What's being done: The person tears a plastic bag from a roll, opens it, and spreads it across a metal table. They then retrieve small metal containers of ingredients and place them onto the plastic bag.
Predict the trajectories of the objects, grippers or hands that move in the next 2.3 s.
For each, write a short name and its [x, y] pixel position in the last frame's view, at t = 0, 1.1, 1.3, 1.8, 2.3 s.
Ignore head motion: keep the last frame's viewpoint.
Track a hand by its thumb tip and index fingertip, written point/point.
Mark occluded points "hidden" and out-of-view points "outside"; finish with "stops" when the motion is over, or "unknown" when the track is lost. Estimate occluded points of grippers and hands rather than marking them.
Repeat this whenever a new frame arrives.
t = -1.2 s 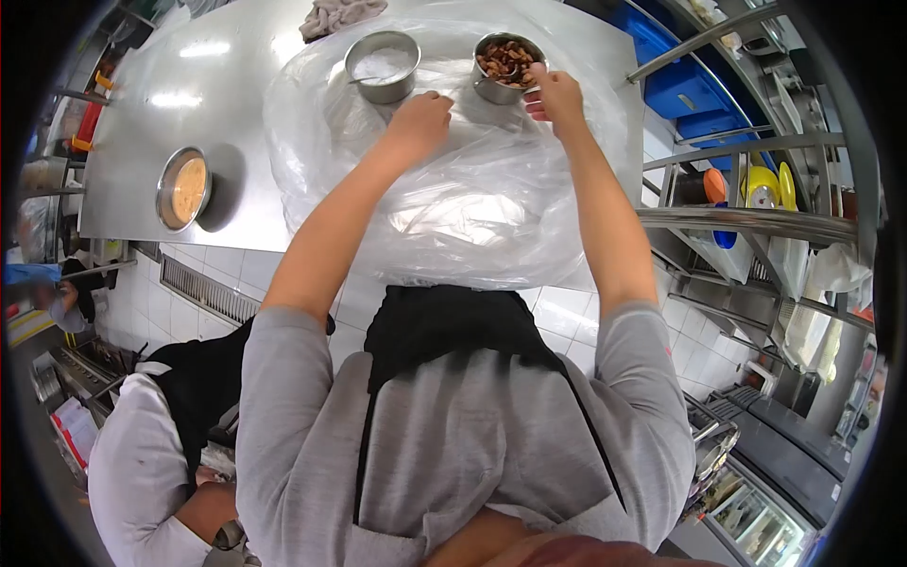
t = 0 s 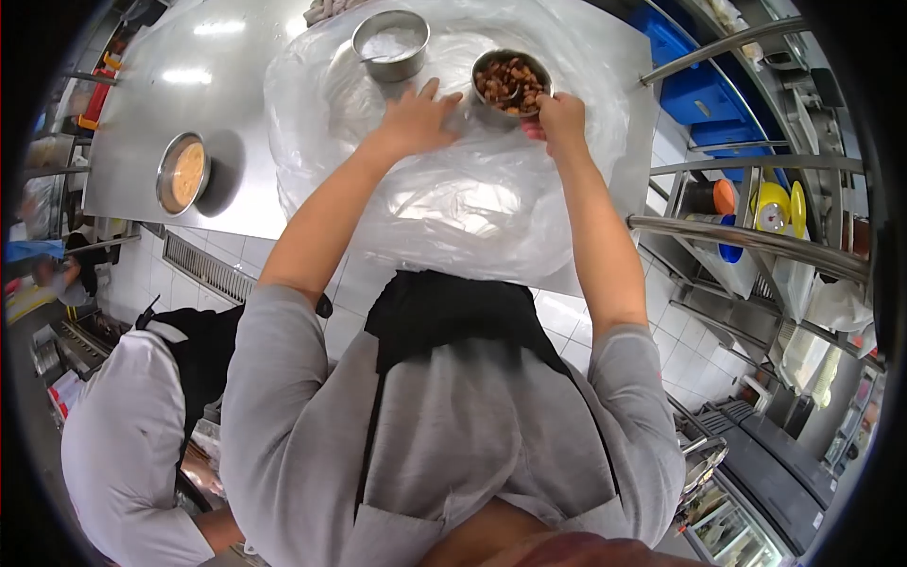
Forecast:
metal cup of white powder with spoon: [391, 44] [391, 44] [391, 44] [369, 54] [464, 79]
metal cup of brown meat pieces with spoon: [510, 86] [515, 81] [518, 79] [561, 79] [621, 111]
left hand: [449, 127]/[458, 92] [412, 121]/[394, 100] [418, 87]/[401, 75] [366, 79]/[355, 75] [512, 225]/[523, 194]
right hand: [543, 95]/[533, 104] [524, 125]/[552, 108] [522, 112]/[548, 96] [554, 106]/[577, 98] [626, 262]/[632, 272]

